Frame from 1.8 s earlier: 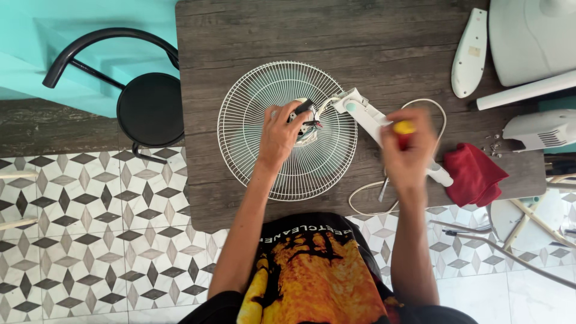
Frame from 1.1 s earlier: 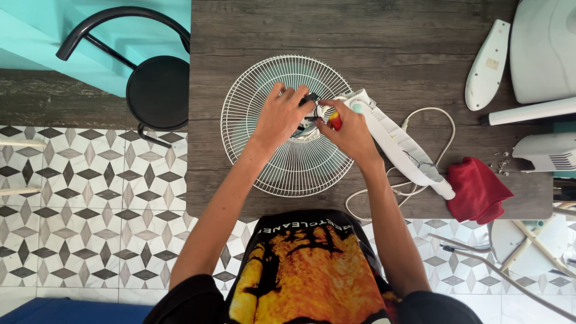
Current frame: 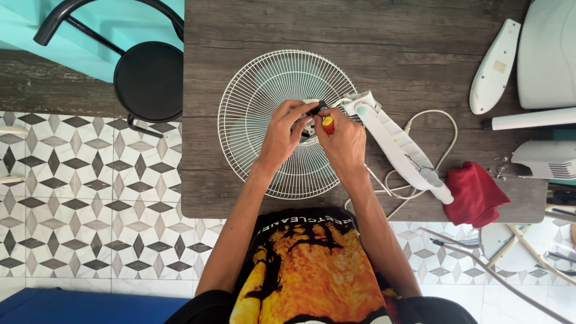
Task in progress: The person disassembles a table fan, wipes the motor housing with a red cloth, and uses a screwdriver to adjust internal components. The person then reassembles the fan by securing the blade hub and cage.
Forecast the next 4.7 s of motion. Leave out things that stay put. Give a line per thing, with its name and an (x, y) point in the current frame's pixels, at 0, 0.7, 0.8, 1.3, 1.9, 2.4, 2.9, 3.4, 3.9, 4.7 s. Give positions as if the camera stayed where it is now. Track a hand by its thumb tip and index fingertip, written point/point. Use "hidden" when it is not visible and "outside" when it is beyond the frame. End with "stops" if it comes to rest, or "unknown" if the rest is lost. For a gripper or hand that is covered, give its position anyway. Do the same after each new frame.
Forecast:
red screwdriver with yellow cap: (329, 129) (328, 124) (326, 124) (326, 129) (388, 151) (379, 141) (377, 138) (374, 131) (369, 104) (369, 102)
small black fan capacitor: (316, 108) (315, 106) (313, 104) (312, 105) (305, 114) (313, 104) stops
right hand: (316, 118)/(323, 115) (314, 114)/(327, 112) (313, 115)/(324, 112) (314, 117)/(319, 111) (407, 147)/(434, 138) (409, 142)/(435, 145) (407, 137)/(431, 143) (398, 123)/(426, 125) (393, 96)/(440, 75) (392, 97)/(438, 70)

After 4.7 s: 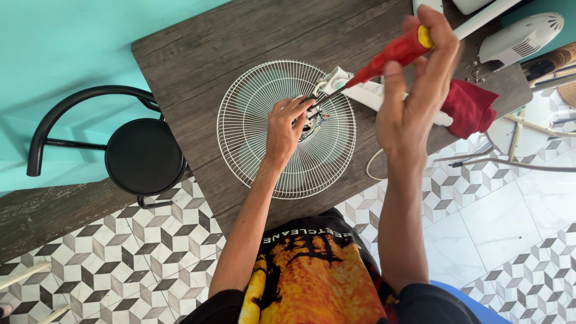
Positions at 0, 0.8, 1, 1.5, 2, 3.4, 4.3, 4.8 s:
red screwdriver with yellow cap: (376, 67) (364, 70) (370, 67) (378, 61) (375, 59) (367, 64) (362, 69) (409, 97)
right hand: (393, 54)/(424, 15) (370, 49)/(411, 18) (380, 46)/(412, 14) (404, 48)/(455, 17) (397, 48)/(421, 20) (372, 53)/(406, 16) (374, 39)/(397, 17) (426, 91)/(454, 55)

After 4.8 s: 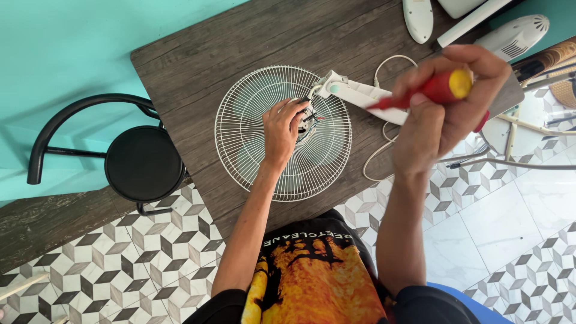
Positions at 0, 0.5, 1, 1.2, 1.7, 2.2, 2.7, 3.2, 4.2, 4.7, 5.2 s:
red screwdriver with yellow cap: (402, 100) (326, 124) (324, 119) (321, 119) (359, 131) (358, 140) (321, 120) (325, 120) (322, 119) stops
right hand: (419, 93)/(442, 58) (311, 117)/(315, 112) (309, 113)/(315, 110) stops

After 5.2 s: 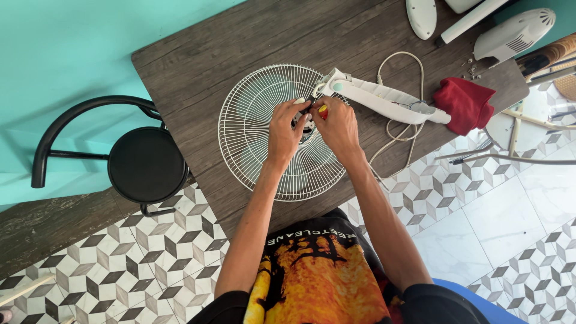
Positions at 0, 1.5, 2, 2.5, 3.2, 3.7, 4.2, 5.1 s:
red screwdriver with yellow cap: (324, 113) (384, 74) (375, 71) (365, 66) (354, 65) (350, 67) (349, 59) (356, 59)
left hand: (309, 116)/(309, 102) (309, 113)/(311, 104) (309, 113)/(312, 105) (308, 115)/(315, 106) (338, 89)/(337, 78) (339, 92)/(330, 75) (338, 95)/(332, 83) (344, 99)/(331, 89)
right hand: (312, 110)/(318, 107) (410, 46)/(429, 35) (396, 39)/(411, 26) (375, 36)/(390, 15) (352, 37)/outside (342, 40)/outside (336, 41)/outside (337, 35)/outside

